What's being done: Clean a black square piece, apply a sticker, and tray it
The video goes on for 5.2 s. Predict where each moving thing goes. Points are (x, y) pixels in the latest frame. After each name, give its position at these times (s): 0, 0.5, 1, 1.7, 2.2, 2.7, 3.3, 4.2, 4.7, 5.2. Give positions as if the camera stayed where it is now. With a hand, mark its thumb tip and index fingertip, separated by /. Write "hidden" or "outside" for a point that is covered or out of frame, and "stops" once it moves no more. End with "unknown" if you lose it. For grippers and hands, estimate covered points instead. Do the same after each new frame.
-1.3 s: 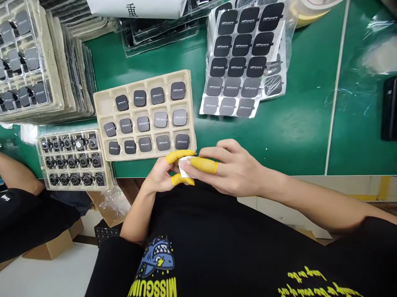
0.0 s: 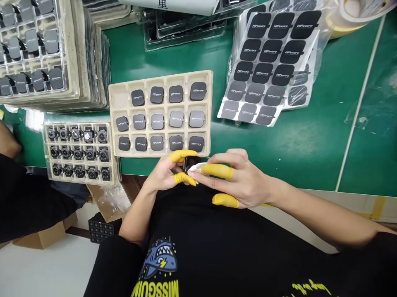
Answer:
black square watch piece: (192, 163) (187, 164) (185, 165) (183, 169) (178, 167) (180, 167) (179, 169) (179, 170) (177, 170) (180, 173)
small white wiping cloth: (196, 169) (191, 170) (193, 159) (191, 168) (201, 149) (192, 149) (188, 161) (181, 160) (201, 175) (182, 167)
left hand: (197, 188)/(198, 155) (190, 187)/(191, 155) (188, 185)/(187, 154) (190, 194)/(188, 156) (182, 186)/(180, 154) (183, 187)/(181, 154) (184, 194)/(182, 157) (182, 192)/(182, 159) (178, 194)/(178, 154) (187, 194)/(186, 157)
right hand: (210, 200)/(188, 175) (205, 197)/(185, 177) (198, 174)/(186, 158) (203, 172)/(182, 171) (216, 151)/(194, 150) (206, 155)/(185, 154) (199, 163)/(185, 163) (194, 164)/(177, 165) (209, 179)/(193, 182) (195, 174)/(179, 173)

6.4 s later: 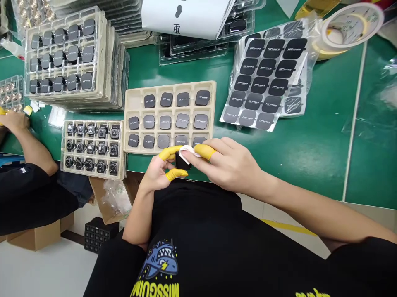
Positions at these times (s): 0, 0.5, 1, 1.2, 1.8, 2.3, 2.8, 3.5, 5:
black square watch piece: (182, 161) (183, 161) (185, 162) (186, 161) (190, 162) (189, 160) (190, 156) (205, 154) (234, 243)
small white wiping cloth: (187, 153) (203, 158) (193, 167) (187, 167) (214, 164) (209, 149) (219, 154) (233, 151) (233, 151)
left hand: (187, 179)/(185, 150) (186, 178)/(184, 150) (190, 179)/(188, 151) (190, 180)/(189, 152) (191, 179)/(190, 152) (191, 176)/(191, 150) (188, 170)/(192, 148) (207, 167)/(206, 144) (239, 280)/(243, 235)
right hand: (199, 157)/(181, 155) (217, 160)/(195, 158) (200, 173)/(188, 167) (197, 174)/(184, 169) (224, 168)/(207, 163) (221, 155)/(202, 152) (226, 156)/(211, 151) (273, 117)/(283, 111) (315, 203)/(325, 196)

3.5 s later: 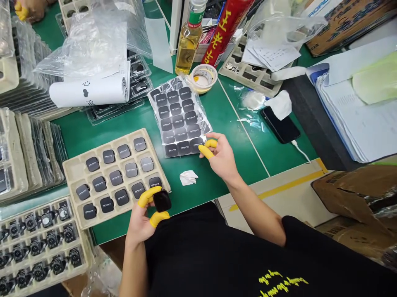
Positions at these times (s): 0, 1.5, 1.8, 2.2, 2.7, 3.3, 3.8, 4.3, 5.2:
black square watch piece: (162, 200) outside outside outside (167, 255) (146, 252) (151, 247) (154, 243) (156, 225)
mostly used sticker sheet: hidden (194, 226) (203, 267) (192, 249) (176, 232) (169, 259) (172, 240) (170, 236) (174, 233)
black logo sticker: hidden (209, 210) (210, 243) (198, 235) (184, 218) (180, 219) (178, 214) (175, 219) (155, 235)
left hand: (168, 214)/(160, 189) outside outside outside/(178, 279) (181, 296)/(163, 235) (152, 284)/(146, 231) (157, 275)/(150, 228) (161, 271)/(153, 226) (168, 250)/(154, 210)
right hand: (197, 146)/(202, 137) (228, 253)/(236, 232) (218, 260)/(237, 219) (191, 234)/(196, 218) (187, 215)/(174, 217) (181, 226)/(175, 212) (179, 221)/(169, 200) (177, 216)/(173, 218) (163, 247)/(168, 246)

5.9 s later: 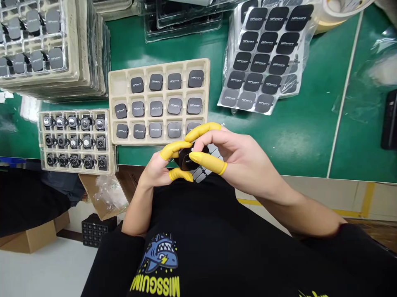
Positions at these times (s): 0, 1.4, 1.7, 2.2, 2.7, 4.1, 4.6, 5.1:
black square watch piece: (187, 159) (187, 161) (187, 160) (185, 157) (186, 162) (105, 73) (116, 91) (114, 87)
mostly used sticker sheet: (205, 167) (206, 165) (206, 165) (205, 160) (203, 168) (158, 165) (136, 172) (133, 168)
black logo sticker: (189, 158) (190, 161) (189, 160) (185, 157) (186, 162) (105, 73) (116, 91) (114, 87)
left hand: (190, 185)/(189, 145) (189, 184)/(187, 146) (188, 185)/(186, 145) (184, 182)/(184, 145) (186, 178)/(186, 148) (141, 181)/(135, 155) (118, 194)/(117, 178) (120, 194)/(100, 171)
right hand: (190, 155)/(194, 159) (188, 156)/(193, 159) (188, 155)/(191, 159) (182, 163)/(185, 146) (185, 153)/(190, 152) (112, 64)/(112, 62) (121, 91)/(123, 87) (167, 113)/(165, 112)

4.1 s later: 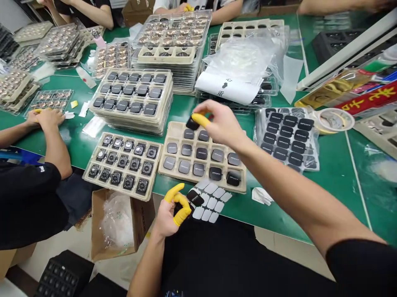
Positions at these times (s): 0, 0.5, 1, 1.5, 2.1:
black square watch piece: (193, 123) (174, 131) stops
mostly used sticker sheet: (208, 201) (177, 203) (183, 197) (175, 203) (176, 209)
black logo sticker: (193, 123) (174, 131) stops
left hand: (188, 213)/(182, 186) (154, 222)/(154, 204) (160, 222)/(159, 191) (97, 142)/(101, 108) (115, 168)/(115, 142)
right hand: (194, 118)/(192, 117) (175, 132)/(176, 129) (209, 156)/(206, 155) (212, 159)/(213, 156) (214, 158)/(213, 161)

